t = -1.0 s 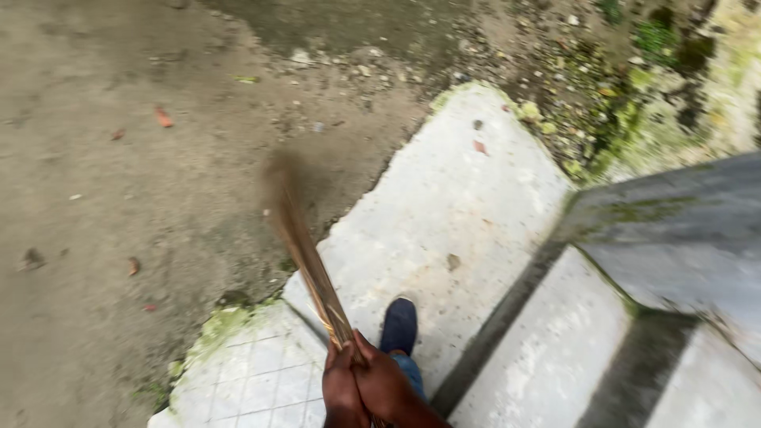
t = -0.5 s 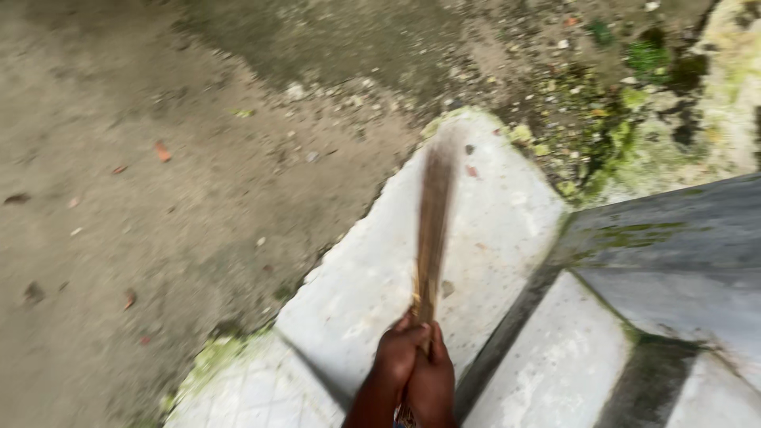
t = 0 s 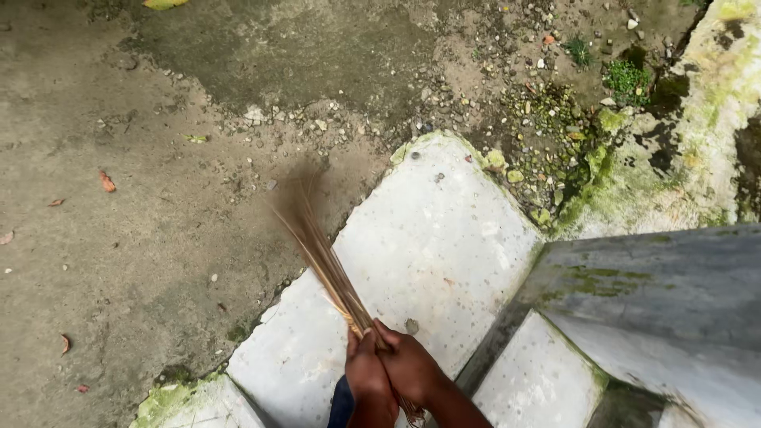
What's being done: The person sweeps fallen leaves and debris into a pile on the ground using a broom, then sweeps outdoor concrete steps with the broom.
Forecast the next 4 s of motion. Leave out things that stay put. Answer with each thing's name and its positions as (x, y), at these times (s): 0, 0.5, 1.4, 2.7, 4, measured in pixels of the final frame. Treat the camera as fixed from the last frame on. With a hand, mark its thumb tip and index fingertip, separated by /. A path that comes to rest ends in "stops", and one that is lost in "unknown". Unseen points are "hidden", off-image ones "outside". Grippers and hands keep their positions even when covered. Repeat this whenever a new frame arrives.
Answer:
stick broom: (331, 271) (400, 211) (252, 149) (470, 118) (196, 111)
left hand: (372, 329)/(377, 318) (391, 277)/(397, 270) (277, 237)/(282, 227) (466, 193)/(467, 186) (259, 128)/(255, 125)
right hand: (374, 347)/(368, 327) (394, 287)/(393, 281) (286, 241)/(295, 222) (479, 190)/(484, 185) (248, 129)/(243, 144)

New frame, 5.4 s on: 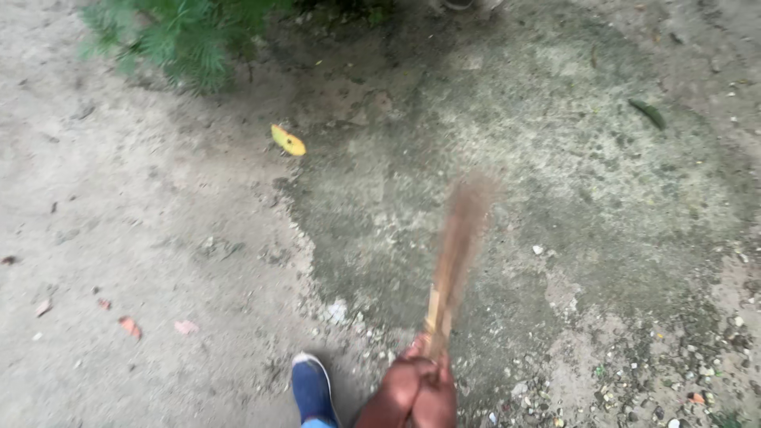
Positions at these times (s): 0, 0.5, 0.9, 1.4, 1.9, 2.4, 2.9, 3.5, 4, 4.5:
stick broom: (452, 273) (312, 208) (329, 150) (255, 174) (277, 136) (80, 198) (72, 186) (16, 133) outside outside
large yellow leaf: (288, 140) (288, 140) (288, 140) (288, 140) (288, 140) outside outside stops
left hand: (431, 360)/(433, 338) (330, 261)/(328, 249) (335, 217)/(328, 204) (299, 212)/(289, 211) (302, 189)/(293, 187) (161, 226)/(153, 231) (126, 208)/(130, 218) (72, 152)/(78, 165) (63, 226)/(81, 220) (80, 114)/(99, 115)
right hand: (410, 363)/(421, 347) (320, 264)/(326, 253) (319, 214)/(326, 198) (295, 216)/(293, 207) (297, 194)/(308, 176) (163, 231)/(167, 213) (110, 213)/(126, 202) (51, 152)/(64, 154) (58, 188)/(34, 202) (80, 104)/(68, 101)

